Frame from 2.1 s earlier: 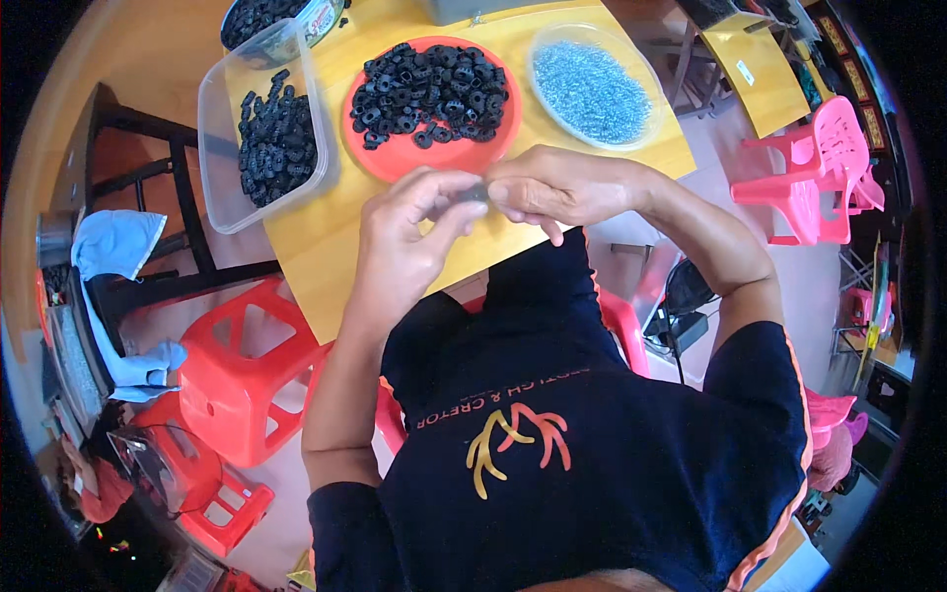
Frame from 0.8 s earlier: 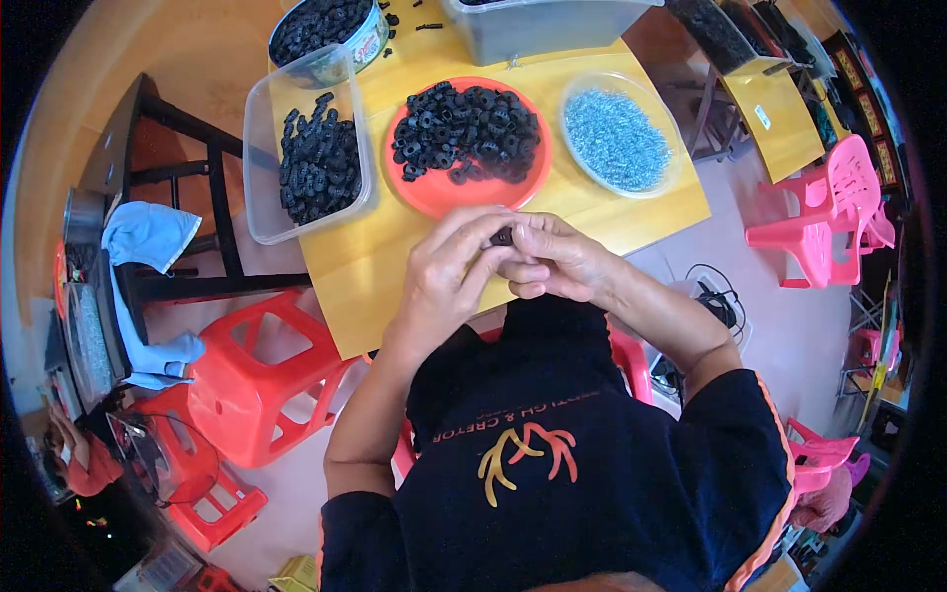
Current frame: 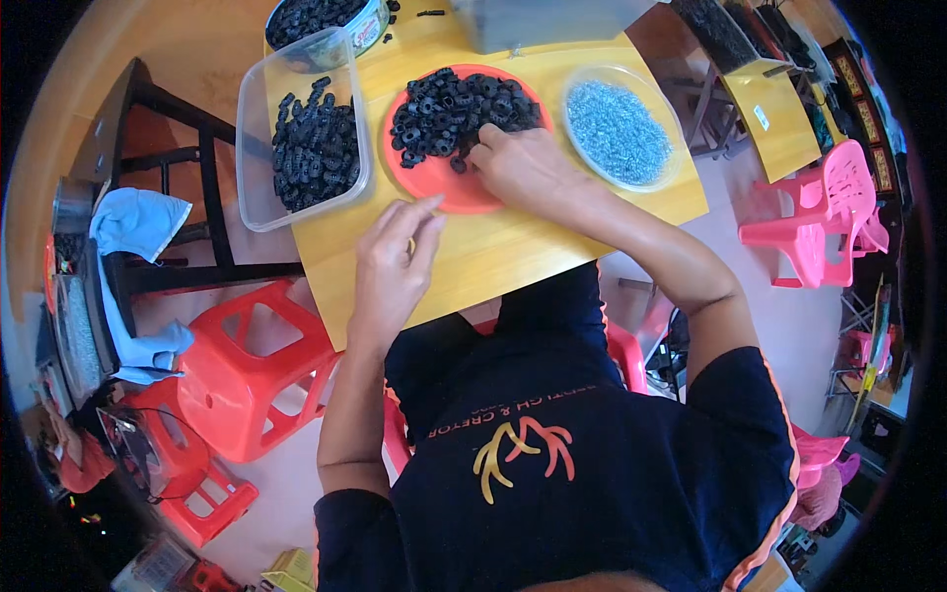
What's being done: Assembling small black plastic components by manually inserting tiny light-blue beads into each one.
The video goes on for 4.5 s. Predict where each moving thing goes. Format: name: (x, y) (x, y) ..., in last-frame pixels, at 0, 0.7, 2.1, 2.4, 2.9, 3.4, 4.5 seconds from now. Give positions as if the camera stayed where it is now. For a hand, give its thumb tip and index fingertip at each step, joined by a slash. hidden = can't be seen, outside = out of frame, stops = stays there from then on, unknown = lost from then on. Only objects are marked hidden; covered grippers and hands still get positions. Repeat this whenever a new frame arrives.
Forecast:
small black plastic component: hidden (495, 191) (501, 209) (496, 203) (501, 202) (497, 204) (560, 185)
left hand: (435, 221)/(435, 200) (485, 203)/(486, 183) (501, 219)/(499, 203) (496, 214)/(496, 197) (501, 212)/(502, 195) (498, 214)/(498, 198) (561, 198)/(562, 182)
right hand: (488, 168)/(487, 164) (508, 196)/(504, 189) (628, 163)/(626, 155) (624, 164)/(622, 155) (611, 151)/(609, 139) (623, 141)/(625, 133) (626, 140)/(624, 132)

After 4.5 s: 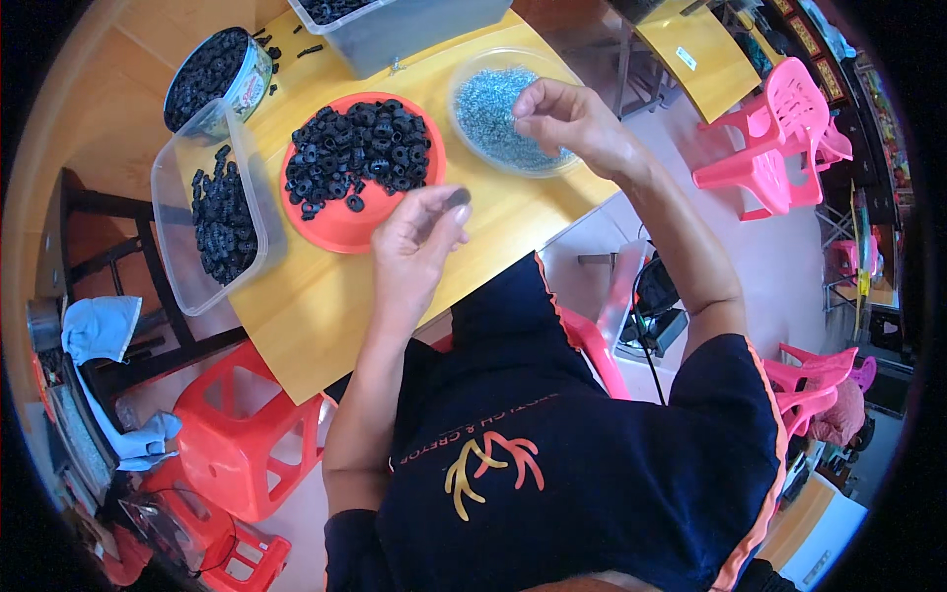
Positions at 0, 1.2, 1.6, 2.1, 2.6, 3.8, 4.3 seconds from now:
small black plastic component: (457, 197) (465, 265) (382, 264) (363, 261) (385, 232) (424, 236) (428, 237)
small black plastic insert: hidden hidden hidden hidden (391, 216) (430, 229) (434, 233)
left hand: (460, 211)/(460, 193) (465, 275)/(471, 256) (383, 277)/(382, 260) (366, 272)/(364, 256) (388, 246)/(385, 224) (420, 247)/(425, 230) (422, 247)/(423, 230)
right hand: (520, 128)/(517, 120) (472, 259)/(467, 242) (389, 189)/(371, 181) (389, 188)/(382, 183) (402, 214)/(393, 208) (442, 230)/(444, 222) (442, 232)/(449, 233)

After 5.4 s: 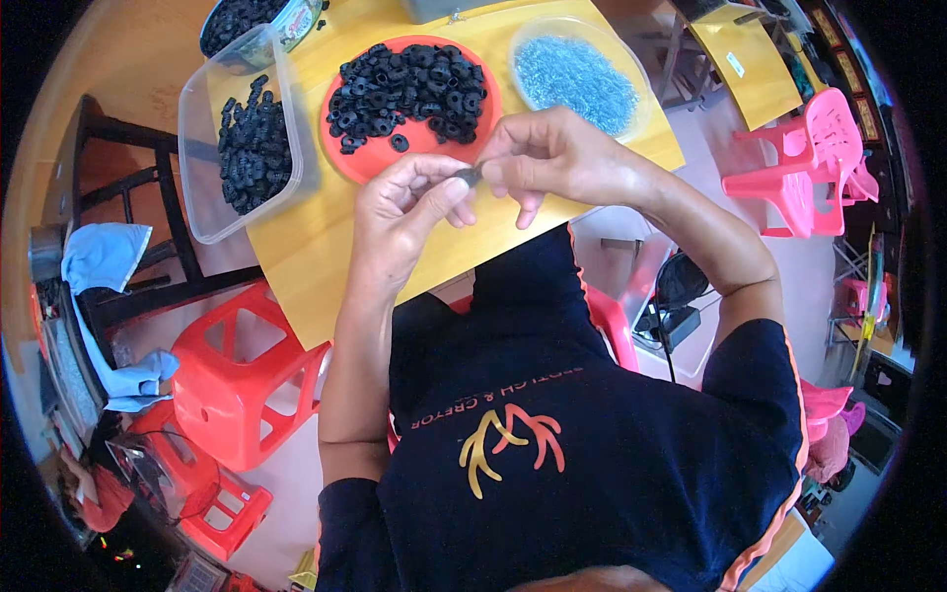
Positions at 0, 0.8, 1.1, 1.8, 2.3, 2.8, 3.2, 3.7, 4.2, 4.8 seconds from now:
small black plastic component: (466, 176) (488, 190) (487, 183) (480, 181) (293, 133) hidden hidden hidden hidden hidden
black plastic ring piece: (400, 142) (400, 142) (400, 142) (400, 142) (400, 142) (400, 139) (405, 157) (463, 173) (486, 179) (478, 182)
left hand: (459, 182)/(463, 171) (479, 195)/(485, 185) (477, 188)/(478, 172) (480, 192)/(477, 161) (299, 150)/(279, 124) (345, 197)/(333, 166) (397, 178)/(388, 152) (461, 181)/(459, 162) (480, 189)/(482, 175) (475, 193)/(474, 178)
right hand: (488, 174)/(492, 182) (502, 200)/(511, 189) (501, 175)/(505, 201) (500, 157)/(483, 189) (459, 158)/(448, 165) (407, 149)/(413, 135) (421, 162)/(411, 152) (509, 173)/(488, 174) (624, 99)/(609, 96) (585, 104)/(586, 92)

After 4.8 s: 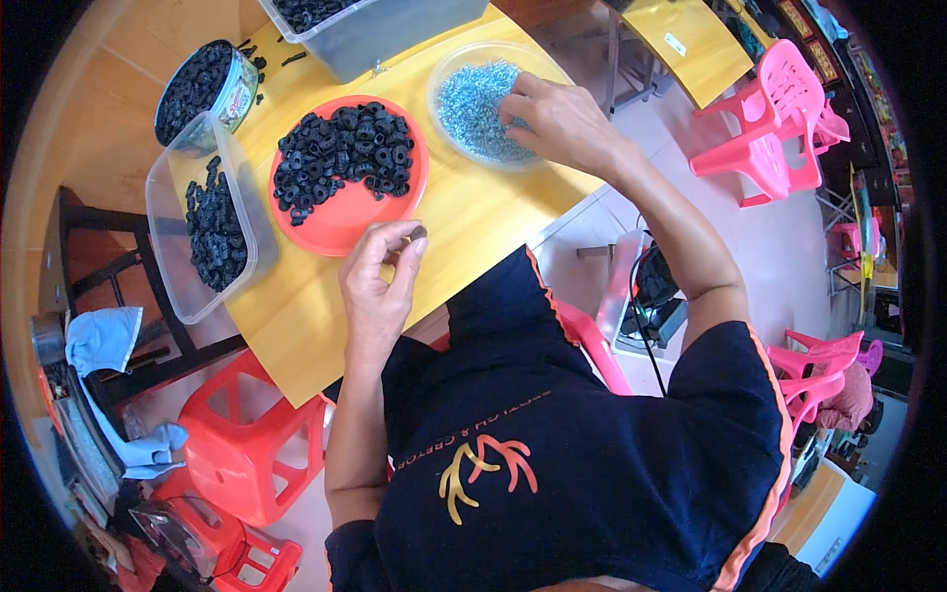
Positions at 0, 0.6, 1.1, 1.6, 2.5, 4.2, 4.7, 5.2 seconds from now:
black plastic ring piece: (417, 232) (419, 232) (421, 232) (426, 232) (432, 229) (460, 218) (461, 232) (369, 239)
left hand: (418, 243)/(414, 228) (421, 242)/(417, 227) (423, 242)/(419, 227) (427, 242)/(423, 227) (433, 239)/(430, 224) (459, 230)/(459, 214) (462, 243)/(462, 229) (379, 241)/(367, 232)
right hand: (514, 129)/(514, 117) (532, 131)/(528, 122) (533, 129)/(528, 122) (530, 135)/(529, 128) (528, 135)/(517, 123) (521, 130)/(515, 122) (674, 74)/(647, 76) (529, 125)/(527, 110)

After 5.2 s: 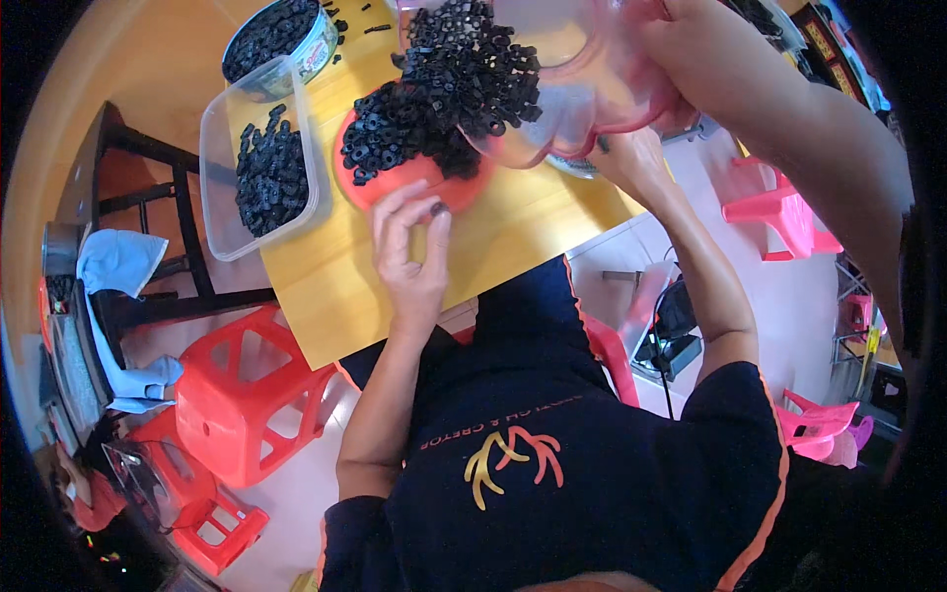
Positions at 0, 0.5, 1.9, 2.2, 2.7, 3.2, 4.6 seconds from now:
black plastic ring piece: (438, 209) (435, 201) (582, 134) (597, 126) (594, 122) (597, 119) (498, 248)
left hand: (443, 214)/(434, 203) (439, 209)/(433, 197) (583, 144)/(588, 129) (592, 137)/(600, 120) (591, 134)/(597, 118) (595, 132)/(601, 117) (499, 258)/(496, 243)
right hand: (595, 140)/(594, 126) (600, 137)/(593, 122) (614, 116)/(591, 95) (610, 112)/(593, 93) (612, 105)/(603, 83) (615, 106)/(612, 76) (512, 219)/(506, 203)

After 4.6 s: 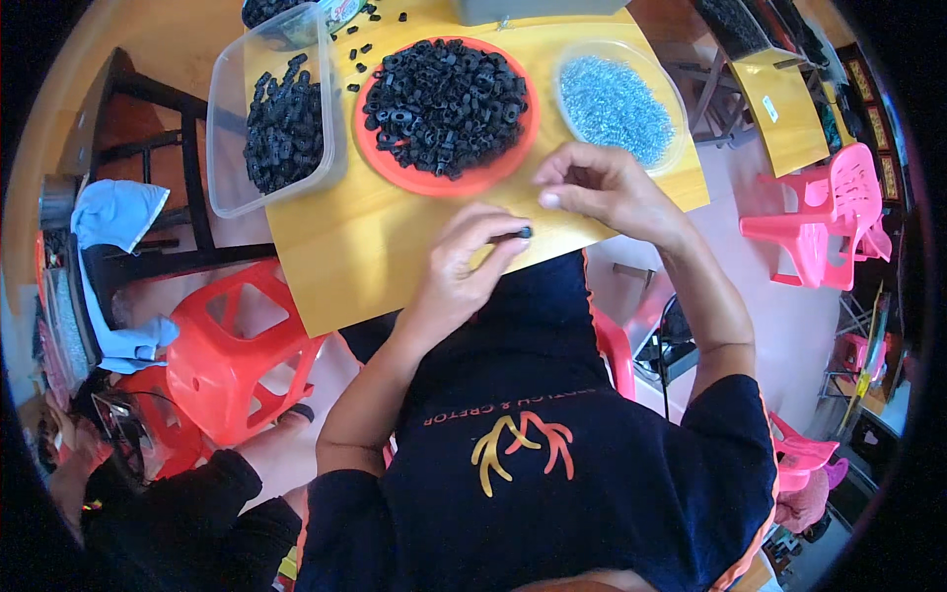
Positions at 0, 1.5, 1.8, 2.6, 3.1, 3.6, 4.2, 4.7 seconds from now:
black plastic ring piece: (524, 232) (433, 185) (410, 196) stops
left hand: (523, 244)/(523, 226) (432, 199)/(431, 181) (414, 207)/(411, 190) stops
right hand: (542, 204)/(539, 186) (475, 149)/(468, 143) (472, 162)/(463, 151) (446, 164)/(445, 151) (444, 176)/(444, 166) (448, 202)/(445, 179) (453, 178)/(447, 162) (428, 162)/(414, 149)

